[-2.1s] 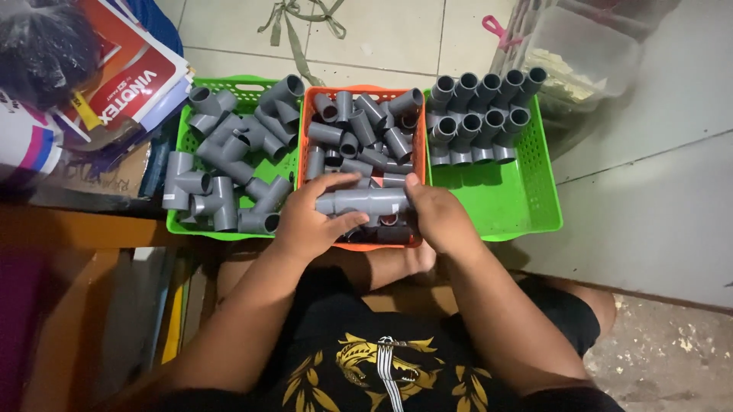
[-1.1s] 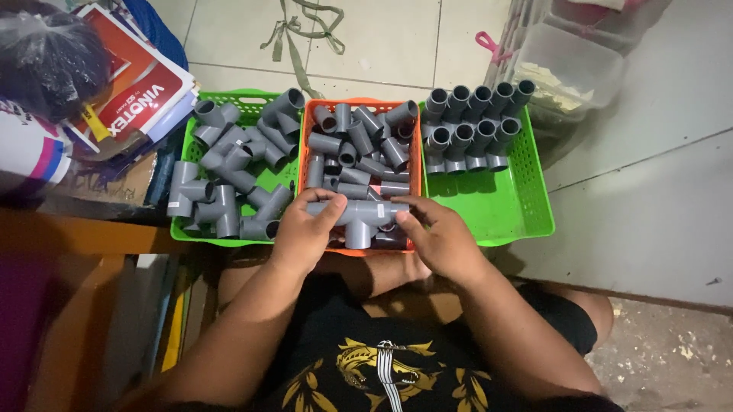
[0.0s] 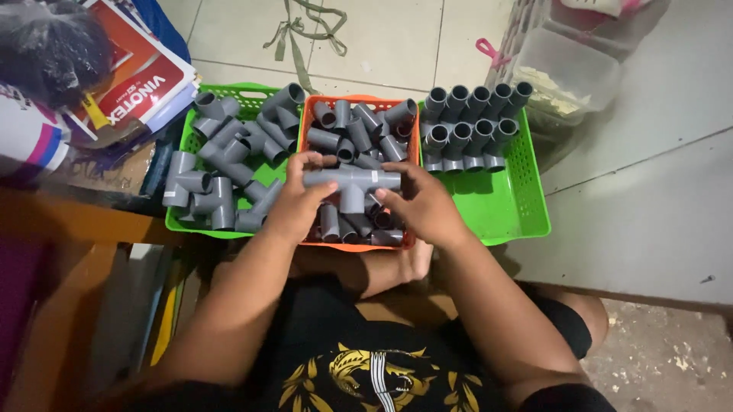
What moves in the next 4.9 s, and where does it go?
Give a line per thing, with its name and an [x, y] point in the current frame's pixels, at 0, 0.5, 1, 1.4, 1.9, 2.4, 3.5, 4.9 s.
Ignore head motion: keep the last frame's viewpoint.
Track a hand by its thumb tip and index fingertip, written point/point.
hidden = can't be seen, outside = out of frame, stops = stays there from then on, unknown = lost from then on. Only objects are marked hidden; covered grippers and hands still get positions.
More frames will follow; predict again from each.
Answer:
left hand: [340, 177]/[323, 158] [322, 163]/[335, 167] [306, 154]/[324, 157] [300, 154]/[320, 156] [298, 158]/[323, 160] [294, 157]/[320, 158] [300, 156]/[324, 158] [315, 162]/[329, 161]
right hand: [381, 196]/[385, 168] [382, 186]/[383, 177] [386, 163]/[367, 166] [371, 189]/[377, 157] [376, 191]/[380, 164] [374, 195]/[382, 161] [375, 192]/[383, 159] [371, 194]/[370, 174]

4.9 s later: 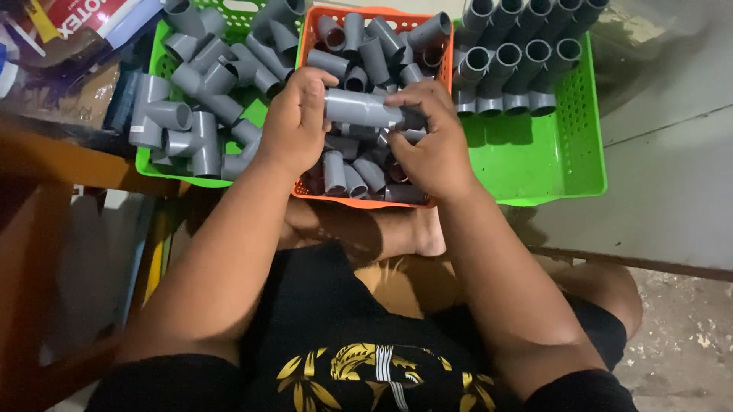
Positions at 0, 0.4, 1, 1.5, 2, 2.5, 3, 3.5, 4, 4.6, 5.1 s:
grey PVC tee fitting with pipe stubs: [363, 110] [353, 98] [364, 107] [362, 111] [355, 102] [352, 99] [352, 98] [358, 110] [355, 107] [353, 99] [353, 110]
left hand: [316, 81]/[335, 87] [294, 73]/[317, 83] [315, 77]/[334, 87] [340, 90]/[330, 98] [317, 76]/[320, 93] [312, 76]/[315, 90] [313, 75]/[315, 90] [314, 75]/[327, 93] [312, 74]/[325, 87] [331, 82]/[323, 89] [323, 77]/[327, 89]
right hand: [388, 133]/[388, 103] [405, 102]/[400, 91] [401, 128]/[408, 114] [398, 119]/[406, 114] [404, 105]/[400, 92] [397, 118]/[400, 101] [405, 104]/[402, 78] [395, 124]/[403, 98] [389, 124]/[398, 92] [386, 122]/[393, 88] [397, 106]/[399, 122]

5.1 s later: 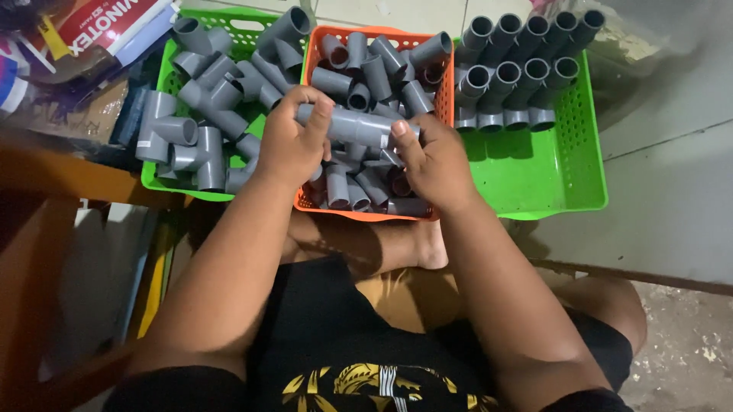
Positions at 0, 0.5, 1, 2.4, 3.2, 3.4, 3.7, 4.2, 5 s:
left hand: [327, 96]/[331, 107] [327, 91]/[323, 97] [329, 92]/[327, 100] [338, 108]/[336, 110] [320, 92]/[329, 103] [317, 95]/[329, 109] [308, 92]/[332, 110] [310, 92]/[332, 109] [340, 111]/[333, 110]
right hand: [399, 123]/[401, 137] [408, 132]/[408, 106] [373, 159]/[389, 101] [394, 130]/[400, 138] [386, 146]/[398, 110] [395, 129]/[397, 133] [390, 138]/[398, 120] [388, 138]/[399, 116] [402, 122]/[402, 145]

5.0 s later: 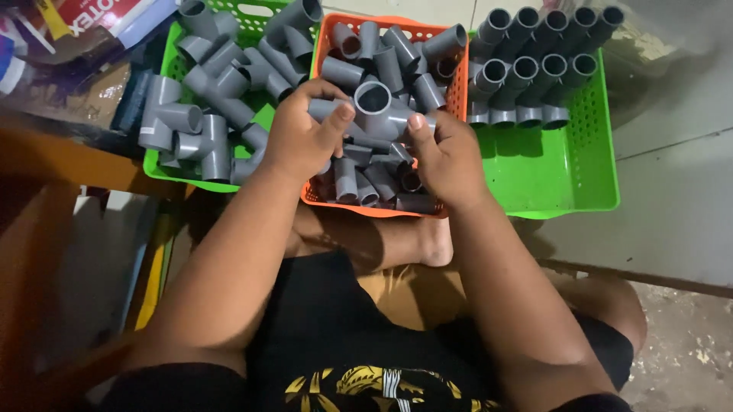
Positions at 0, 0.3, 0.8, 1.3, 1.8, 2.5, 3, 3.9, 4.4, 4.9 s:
left hand: [353, 104]/[344, 103] [343, 91]/[346, 105] [344, 93]/[343, 101] [344, 97]/[334, 99] [341, 102]/[337, 105] [330, 98]/[334, 96] [332, 90]/[331, 98] [348, 104]/[344, 103] [358, 115]/[345, 105] [377, 128]/[347, 96]
right hand: [415, 117]/[413, 141] [395, 138]/[408, 103] [403, 139]/[413, 104] [399, 135]/[406, 106] [401, 126]/[410, 156] [407, 128]/[412, 96] [393, 141]/[404, 101] [404, 142]/[411, 115] [413, 128]/[420, 119] [419, 115]/[415, 110]

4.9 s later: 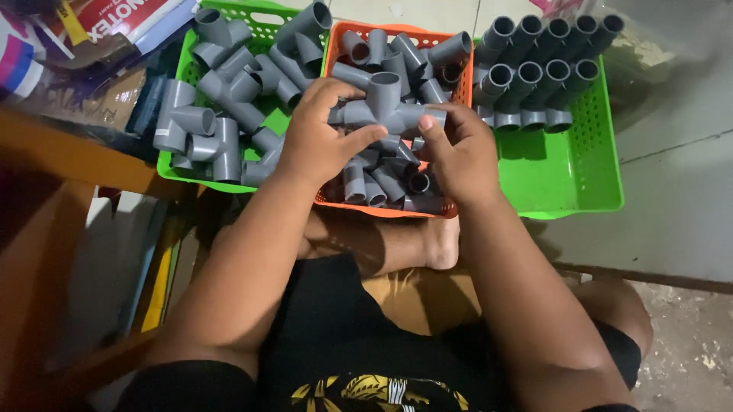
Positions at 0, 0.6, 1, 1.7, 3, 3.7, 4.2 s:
grey PVC tee fitting with pipe stubs: [385, 114] [389, 132] stops
left hand: [388, 130]/[358, 99] [376, 153]/[370, 118] [389, 143]/[362, 117] [376, 107]/[357, 108] [367, 98]/[352, 105] stops
right hand: [428, 117]/[423, 113] [442, 151]/[442, 111] [425, 153]/[437, 115] [434, 143]/[439, 119] [345, 276]/[356, 277] [291, 268]/[307, 245] [298, 292]/[308, 263]

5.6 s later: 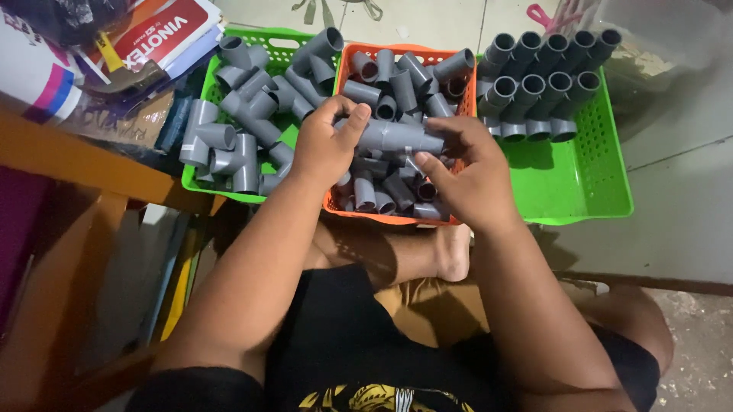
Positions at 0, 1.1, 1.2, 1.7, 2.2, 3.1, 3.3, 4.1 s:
grey PVC tee fitting with pipe stubs: [391, 137] [393, 135] [392, 141] [389, 154] [389, 154] [475, 129] [528, 129] [625, 131]
left hand: [365, 105]/[357, 119] [361, 104]/[365, 124] [368, 107]/[370, 128] [372, 113]/[362, 115] [385, 124]/[345, 114] [470, 126]/[464, 84] [524, 133]/[527, 91] [583, 150]/[626, 118]
right hand: [424, 153]/[430, 122] [428, 148]/[431, 128] [424, 158]/[433, 136] [420, 182]/[422, 157] [413, 189]/[417, 147] [489, 152]/[497, 132] [531, 150]/[541, 128] [612, 144]/[623, 125]

